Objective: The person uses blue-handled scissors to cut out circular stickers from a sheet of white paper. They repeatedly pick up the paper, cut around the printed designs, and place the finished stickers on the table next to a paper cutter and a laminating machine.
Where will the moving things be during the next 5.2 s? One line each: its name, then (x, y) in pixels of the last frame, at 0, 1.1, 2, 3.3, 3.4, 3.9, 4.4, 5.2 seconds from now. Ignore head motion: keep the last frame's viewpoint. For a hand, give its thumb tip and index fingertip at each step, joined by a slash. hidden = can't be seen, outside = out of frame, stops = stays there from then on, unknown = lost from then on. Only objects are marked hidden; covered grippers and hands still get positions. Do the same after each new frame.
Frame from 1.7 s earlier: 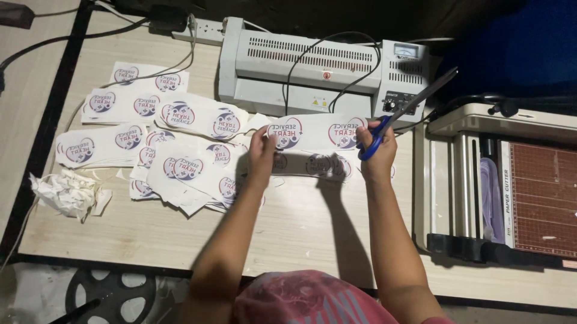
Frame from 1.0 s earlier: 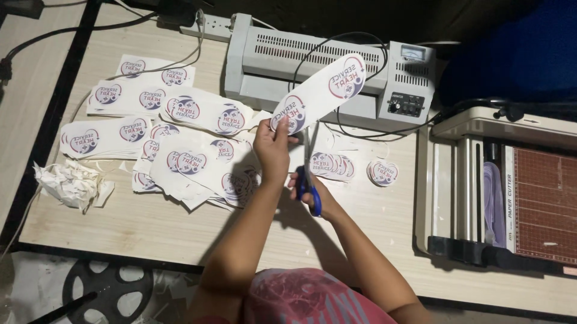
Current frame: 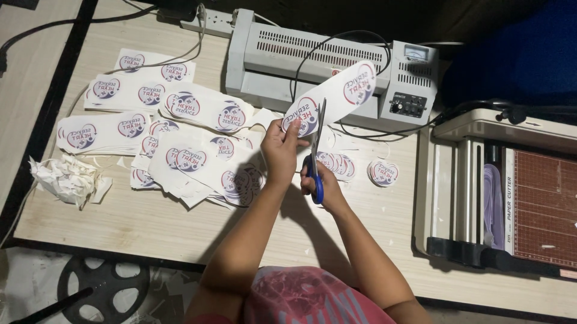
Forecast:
blue-handled scissors: (315, 158) (322, 157) (325, 145) (306, 164) (308, 160) (312, 157) (313, 155) (322, 150)
white paper strip with printed logos: (330, 99) (348, 131) (299, 159) stops
round Heart Service sticker: hidden (301, 129) (287, 142) (287, 113) (287, 113) (299, 117) (303, 121) (294, 137)
left hand: (296, 121)/(297, 122) (297, 128)/(297, 132) (279, 130)/(293, 115) (282, 123)/(285, 115) (281, 123)/(284, 116) (296, 128)/(299, 127) (298, 131)/(300, 138) (283, 137)/(284, 131)
right hand: (301, 179)/(304, 175) (319, 183)/(313, 171) (316, 166)/(315, 159) (307, 194)/(296, 180) (309, 192)/(301, 177) (320, 188)/(300, 173) (323, 185)/(296, 174) (315, 175)/(314, 172)

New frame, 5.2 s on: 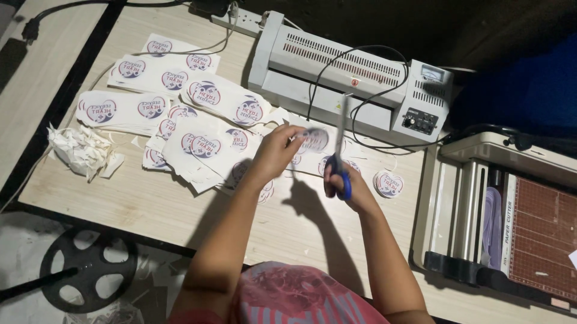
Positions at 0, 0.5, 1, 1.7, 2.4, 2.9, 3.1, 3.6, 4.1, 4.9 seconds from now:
blue-handled scissors: (338, 155) (344, 144) (325, 162) (330, 162) (333, 165) (336, 165) (336, 165) (341, 171) (368, 179) (423, 183)
round Heart Service sticker: (313, 140) (311, 140) (305, 127) (305, 128) (308, 132) (309, 133) (308, 136) (312, 141) (356, 184) (411, 183)
left hand: (303, 138)/(305, 132) (310, 137)/(313, 132) (306, 121)/(307, 120) (307, 122)/(309, 117) (310, 127)/(312, 122) (311, 128)/(312, 125) (312, 132)/(311, 128) (315, 138)/(315, 135) (343, 187)/(348, 177) (401, 186)/(400, 182)
right hand: (329, 178)/(327, 176) (315, 157)/(317, 151) (334, 197)/(310, 178) (333, 195)/(324, 183) (343, 200)/(326, 183) (340, 199)/(331, 184) (333, 197)/(334, 185) (338, 200)/(344, 192) (352, 190)/(361, 185) (417, 199)/(424, 194)

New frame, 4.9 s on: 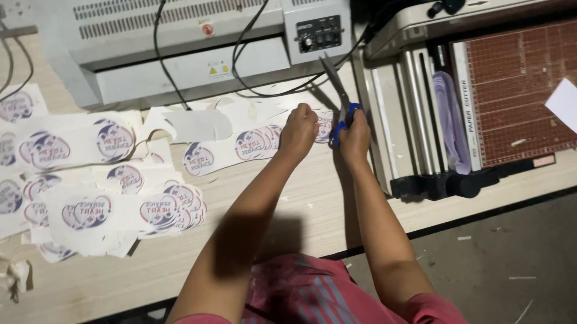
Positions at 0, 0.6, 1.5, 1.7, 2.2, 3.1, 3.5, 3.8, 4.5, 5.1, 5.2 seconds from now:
blue-handled scissors: (344, 105) (247, 133) (212, 198) (229, 175) (251, 108) (214, 183) (197, 193) (189, 195) (198, 187) (190, 193) (189, 193)
white paper strip with printed logos: (237, 149) (232, 155) (211, 151) (212, 142) (215, 127) (181, 93) (159, 86) (178, 91) (175, 89) (168, 88) (168, 88)
round Heart Service sticker: (318, 126) (298, 144) stops
left hand: (318, 125)/(315, 122) (217, 171)/(211, 164) (164, 156)/(173, 146) (172, 159)/(175, 151) (159, 163)/(163, 147) (165, 145)/(165, 139) (144, 152)/(150, 147) (160, 154)/(168, 146) (159, 155)/(163, 145) stops
right hand: (344, 127)/(350, 119) (254, 149)/(253, 139) (216, 182)/(208, 182) (229, 165)/(219, 155) (224, 128)/(235, 119) (214, 217)/(210, 189) (202, 231)/(195, 205) (198, 234)/(198, 210) (201, 225)/(207, 201) (196, 234)/(193, 206) (195, 234)/(194, 211)

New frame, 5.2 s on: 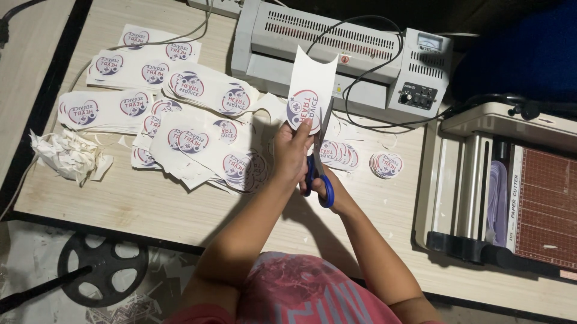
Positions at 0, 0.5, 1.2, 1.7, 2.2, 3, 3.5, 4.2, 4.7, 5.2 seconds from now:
blue-handled scissors: (316, 157) (321, 155) (323, 155) (323, 154) (325, 151) (335, 153) (334, 155) (333, 159) (333, 159) (333, 152)
white paper strip with printed logos: (311, 90) (317, 86) (325, 92) (325, 97) (324, 98) (330, 110) (342, 117) (344, 129) stops
left hand: (308, 122)/(310, 117) (306, 118)/(308, 115) (316, 125)/(319, 121) (312, 126)/(316, 131) (311, 125)/(314, 130) (304, 125)/(308, 130) (299, 122)/(301, 124) (297, 121)/(299, 117) (299, 123)/(300, 115) (308, 129)/(307, 127)
right hand: (318, 184)/(302, 176) (314, 180)/(314, 175) (327, 178)/(310, 176) (330, 176)/(309, 173) (325, 173)/(312, 172) (330, 178)/(329, 172) (333, 182)/(330, 173) (332, 186)/(330, 176) (336, 186)/(331, 176) (328, 176)/(328, 171)

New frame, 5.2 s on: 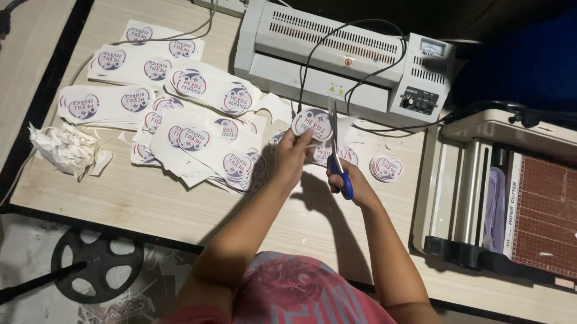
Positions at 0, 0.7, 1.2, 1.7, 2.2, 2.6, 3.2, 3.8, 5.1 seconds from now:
left hand: (311, 131)/(310, 129) (307, 119)/(303, 128) (310, 119)/(304, 129) (310, 120)/(306, 129) (308, 122)/(304, 134) (303, 120)/(304, 127) (303, 123)/(304, 127) (309, 133)/(309, 134) (298, 118)/(300, 119)
right hand: (330, 178)/(329, 174) (338, 184)/(321, 175) (335, 183)/(320, 172) (334, 182)/(325, 172) (333, 186)/(324, 173) (330, 187)/(328, 176) (336, 189)/(331, 177) (342, 186)/(332, 173) (332, 190)/(333, 178)

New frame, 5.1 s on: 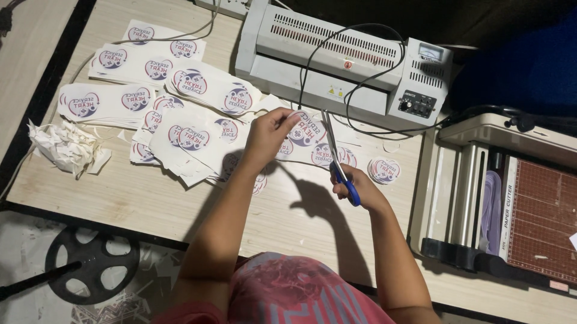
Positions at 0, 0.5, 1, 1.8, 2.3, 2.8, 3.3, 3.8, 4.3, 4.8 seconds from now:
blue-handled scissors: (337, 163) (337, 166) (336, 166) (336, 169) (335, 171) (331, 171) (326, 170) stops
round Heart Service sticker: (303, 130) (304, 135) (305, 137) (303, 135) (303, 136) (307, 141) (308, 143) (309, 144) (312, 149) (312, 148)
left hand: (298, 119)/(300, 120) (305, 124)/(303, 120) (306, 125)/(303, 122) (302, 123)/(299, 114) (304, 122)/(302, 114) (308, 125)/(305, 118) (309, 129)/(305, 121) (309, 131)/(305, 122) (314, 132)/(311, 125) (314, 133)/(310, 126)
right hand: (332, 191)/(332, 180) (348, 196)/(332, 183) (344, 196)/(330, 182) (339, 198)/(331, 184) (336, 199)/(339, 191) (340, 201)/(331, 192) (332, 197)/(324, 194) (341, 198)/(319, 196) (336, 199)/(321, 192) (329, 195)/(319, 191)

